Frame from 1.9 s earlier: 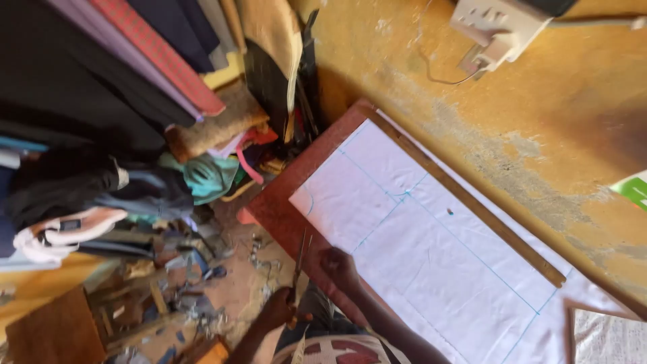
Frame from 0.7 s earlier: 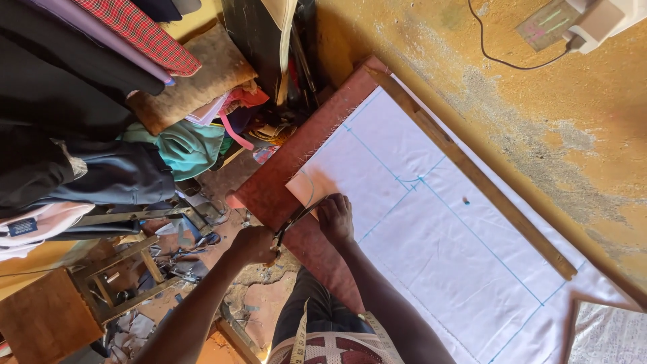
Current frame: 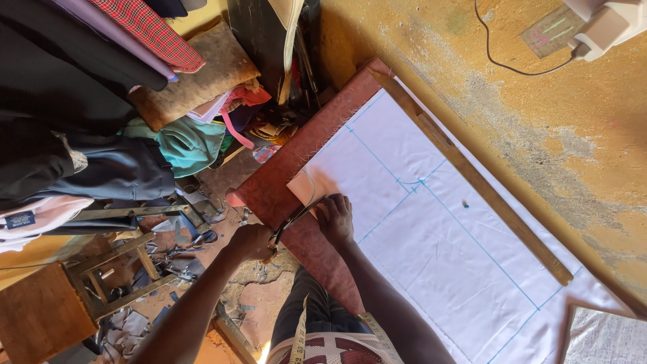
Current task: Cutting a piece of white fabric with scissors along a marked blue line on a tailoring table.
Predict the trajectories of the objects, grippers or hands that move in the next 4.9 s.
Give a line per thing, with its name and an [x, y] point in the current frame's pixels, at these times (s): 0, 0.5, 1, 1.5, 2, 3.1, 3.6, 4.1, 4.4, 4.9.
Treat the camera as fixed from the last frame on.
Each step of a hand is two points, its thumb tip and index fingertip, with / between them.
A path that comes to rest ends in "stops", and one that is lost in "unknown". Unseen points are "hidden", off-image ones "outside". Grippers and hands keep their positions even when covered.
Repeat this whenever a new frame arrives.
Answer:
left hand: [269, 253]/[267, 247] [270, 256]/[269, 251] [268, 262]/[266, 255] [266, 265]/[264, 258] [276, 258]/[272, 250] [270, 254]/[268, 250] [269, 260]/[268, 256] [271, 264]/[269, 258] stops

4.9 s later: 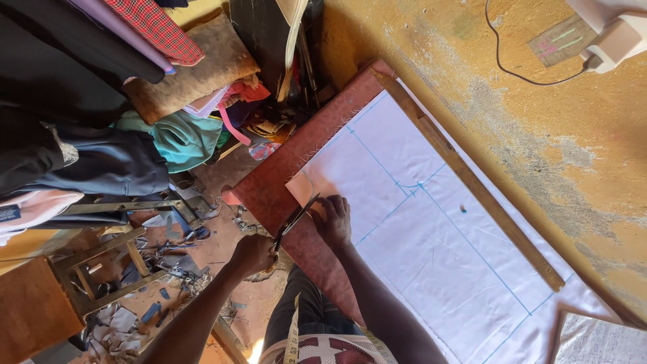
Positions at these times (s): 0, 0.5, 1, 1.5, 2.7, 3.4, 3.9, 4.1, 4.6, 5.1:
tailor's scissors: [286, 229] [291, 223] [295, 220] [296, 219] [311, 214] [309, 214] [312, 210] [311, 209] [314, 210] [317, 207]
left hand: [271, 261]/[269, 254] [279, 256]/[273, 252] [284, 251]/[277, 247] [286, 258]/[279, 253] [310, 241]/[305, 233] [312, 248]/[303, 245] [313, 241]/[305, 240] [316, 235]/[306, 234] [323, 233]/[310, 240] [324, 235]/[312, 247]
right hand: [310, 209]/[317, 200] [321, 208]/[320, 202] [325, 215]/[319, 203] [327, 220]/[317, 200] [327, 219]/[322, 196] [326, 219]/[318, 196] [383, 252]/[392, 237] [388, 265]/[406, 248] stops

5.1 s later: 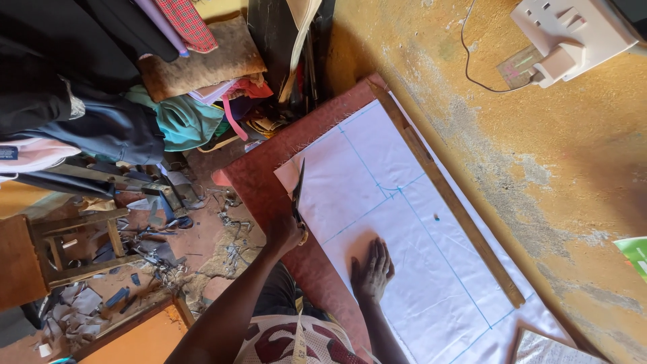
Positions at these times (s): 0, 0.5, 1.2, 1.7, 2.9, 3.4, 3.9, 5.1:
tailor's scissors: [297, 199] [300, 201] [307, 199] [313, 200] [313, 197] [311, 197] [307, 195] [156, 258]
small white fabric scrap: hidden [285, 173] [285, 173] [285, 173] [285, 173] [285, 173] [285, 173] [39, 261]
left hand: [300, 227]/[288, 236] [307, 232]/[306, 235] [318, 222]/[325, 228] [330, 219]/[336, 223] [332, 209]/[334, 213] [329, 210]/[333, 211] [324, 211]/[321, 217] [178, 242]/[180, 240]

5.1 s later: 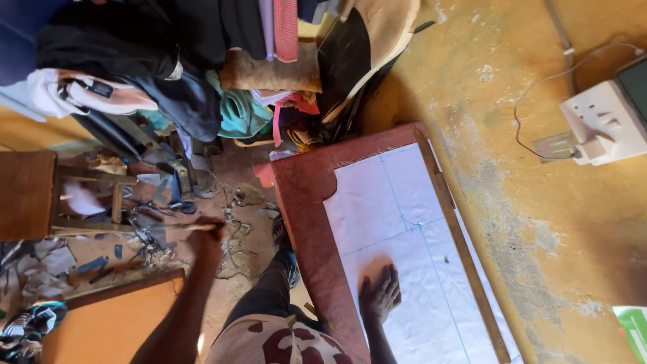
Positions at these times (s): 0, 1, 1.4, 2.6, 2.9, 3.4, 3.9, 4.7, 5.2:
tailor's scissors: [188, 227] [272, 224] [275, 204] [303, 176] [302, 160] [327, 166] [334, 182] [332, 186] [342, 165]
left hand: [210, 220]/[215, 218] [248, 238]/[245, 229] [245, 201]/[246, 198] [283, 159]/[279, 155] [284, 129]/[282, 142] [312, 142]/[316, 142] [327, 155]/[332, 161] [325, 158]/[330, 160] [322, 147]/[323, 145]
right hand: [367, 276]/[389, 266] [359, 249]/[363, 243] [328, 217]/[333, 210] [320, 207]/[328, 201] [326, 207]/[331, 204] [339, 202]/[342, 200] [333, 207]/[333, 208] stops

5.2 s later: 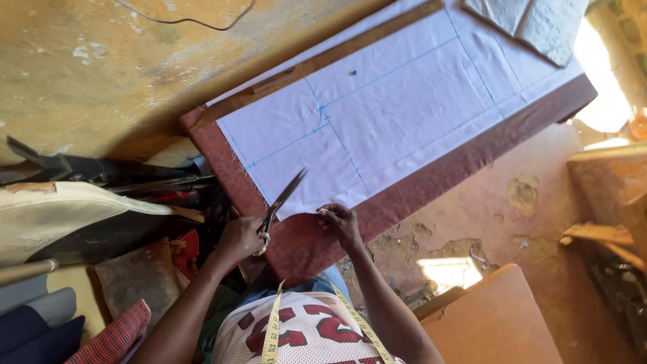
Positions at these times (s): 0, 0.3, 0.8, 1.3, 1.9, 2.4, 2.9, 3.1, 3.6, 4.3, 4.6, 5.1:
tailor's scissors: [274, 209] [247, 233] [294, 241] [298, 260] [297, 247] [295, 246] [297, 247] [297, 246] [296, 248] [295, 237] [294, 239] [287, 220]
left hand: [259, 239]/[256, 238] [250, 268]/[239, 272] [313, 267]/[309, 274] [325, 283]/[324, 292] [323, 271]/[315, 276] [318, 269]/[310, 273] [319, 270]/[314, 273] [318, 269]/[314, 271] [320, 269]/[316, 273] [320, 262]/[313, 262] [315, 262]/[308, 264] [310, 244]/[304, 250]
right hand: [321, 211]/[322, 210] [322, 213]/[320, 212] [314, 190]/[311, 186] [291, 200]/[285, 188] [291, 209]/[277, 185] [291, 212]/[277, 185] [292, 212]/[277, 184] [293, 210]/[277, 184] [293, 209]/[277, 183] [290, 206]/[277, 183] [290, 206]/[277, 182] [291, 203]/[278, 177]

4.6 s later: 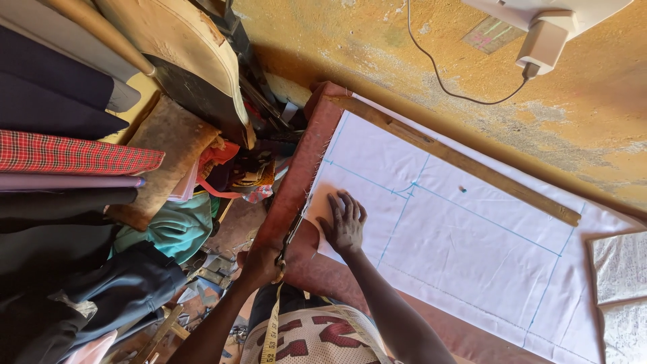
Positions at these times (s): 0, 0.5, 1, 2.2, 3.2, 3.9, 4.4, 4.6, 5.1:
tailor's scissors: [289, 237] [302, 221] [296, 221] [306, 202] [276, 237] [281, 238] [303, 211] [292, 213] [282, 248]
left hand: [283, 268]/[277, 263] [297, 255]/[287, 253] [293, 251]/[284, 248] [297, 237]/[290, 233] [267, 270]/[259, 268] [277, 275]/[266, 274] [297, 247]/[288, 242] [284, 252]/[274, 246] [269, 282]/[262, 279]

